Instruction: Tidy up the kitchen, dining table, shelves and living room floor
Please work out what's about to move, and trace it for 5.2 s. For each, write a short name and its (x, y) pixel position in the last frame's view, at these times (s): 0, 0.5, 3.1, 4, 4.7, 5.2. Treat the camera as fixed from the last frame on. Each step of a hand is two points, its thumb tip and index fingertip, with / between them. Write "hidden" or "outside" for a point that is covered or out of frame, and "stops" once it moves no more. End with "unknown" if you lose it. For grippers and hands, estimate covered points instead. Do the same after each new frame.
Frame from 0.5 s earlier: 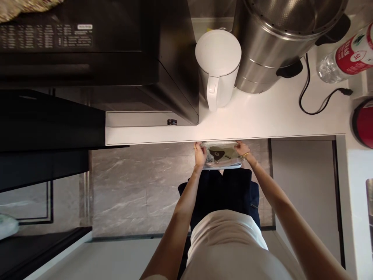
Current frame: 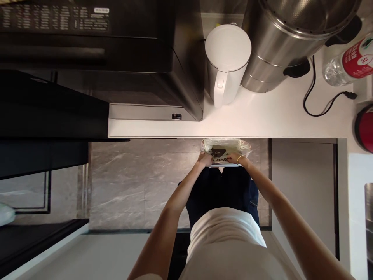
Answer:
left hand: (214, 156)/(211, 156) (209, 152)/(207, 151) (210, 159)/(211, 160) (210, 148)/(207, 141) (205, 144)/(205, 141) (203, 141)/(206, 140)
right hand: (227, 161)/(229, 161) (232, 160)/(231, 160) (243, 155)/(241, 154) (229, 145)/(226, 139) (233, 145)/(233, 139) (241, 141)/(241, 142)

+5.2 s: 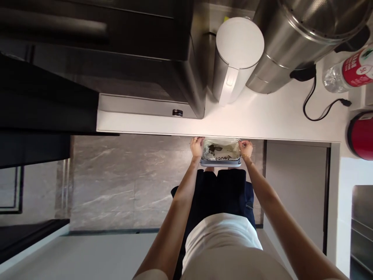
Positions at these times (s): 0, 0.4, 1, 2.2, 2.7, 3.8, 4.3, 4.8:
small white lidded trash bin: (221, 163) (221, 163) (220, 162) (227, 152) (253, 168) hidden hidden hidden
left hand: (202, 139)/(205, 138) (220, 156)/(222, 153) (198, 161)/(199, 158) (213, 147)/(212, 150) (288, 178)/(284, 175) (340, 204)/(340, 195) (321, 196)/(328, 190) (331, 196)/(333, 195)
right hand: (240, 141)/(241, 143) (241, 153)/(241, 152) (236, 167)/(238, 166) (249, 154)/(245, 157) (289, 194)/(287, 197) (338, 226)/(337, 226) (321, 201)/(331, 201) (327, 205)/(332, 203)

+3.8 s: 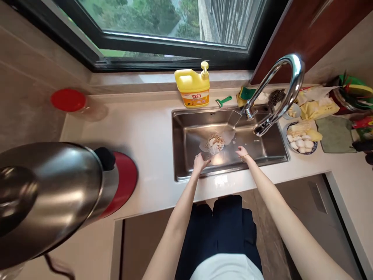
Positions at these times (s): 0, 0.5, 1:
left hand: (209, 161)/(202, 154) (213, 149)/(206, 140) (209, 144)/(209, 138)
right hand: (235, 152)/(236, 148) (219, 148)/(216, 135) (220, 145)/(218, 137)

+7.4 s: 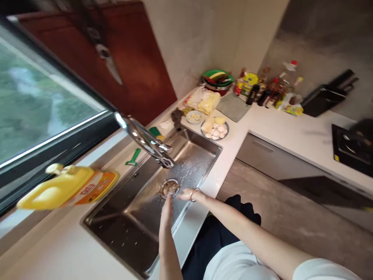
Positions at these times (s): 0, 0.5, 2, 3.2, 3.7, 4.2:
left hand: (168, 200)/(175, 199) (250, 198)/(250, 188) outside outside unknown
right hand: (173, 192)/(170, 191) (256, 206)/(259, 190) outside outside outside unknown

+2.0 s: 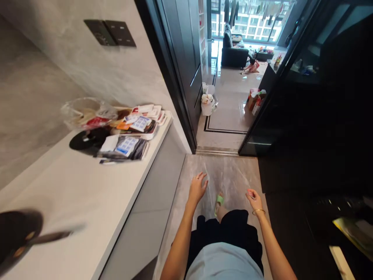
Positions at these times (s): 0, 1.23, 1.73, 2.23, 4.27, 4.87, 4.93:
yellow child's garment: hidden hidden (262, 84) (262, 84) (265, 84) (261, 60) (261, 58)
left hand: (207, 181)/(208, 175) (219, 83)/(218, 83) unknown
right hand: (247, 193)/(249, 191) (243, 86)/(243, 88) (242, 75)/(243, 76) unknown

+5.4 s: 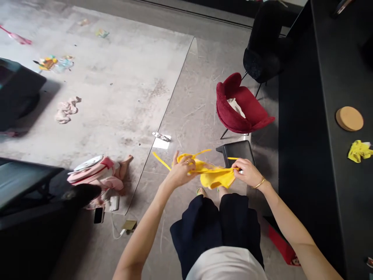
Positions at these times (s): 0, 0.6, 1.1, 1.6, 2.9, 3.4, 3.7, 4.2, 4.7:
yellow child's garment: (210, 173) (195, 126) (196, 109) (195, 98) (253, 53) (266, 57) (245, 67) (242, 65) (244, 68)
white patterned cloth: (235, 107) (235, 107) (235, 107) (235, 107) (235, 107) (235, 107) (235, 107) (235, 107) (224, 154)
left hand: (197, 172)/(196, 173) (171, 94)/(169, 96) (166, 85)/(162, 80) (177, 62)/(173, 54) outside outside (248, 21)/(249, 23) (240, 64)/(247, 61) (226, 135)/(225, 137)
right hand: (234, 170)/(232, 172) (212, 96)/(213, 98) (203, 85)/(204, 78) unknown

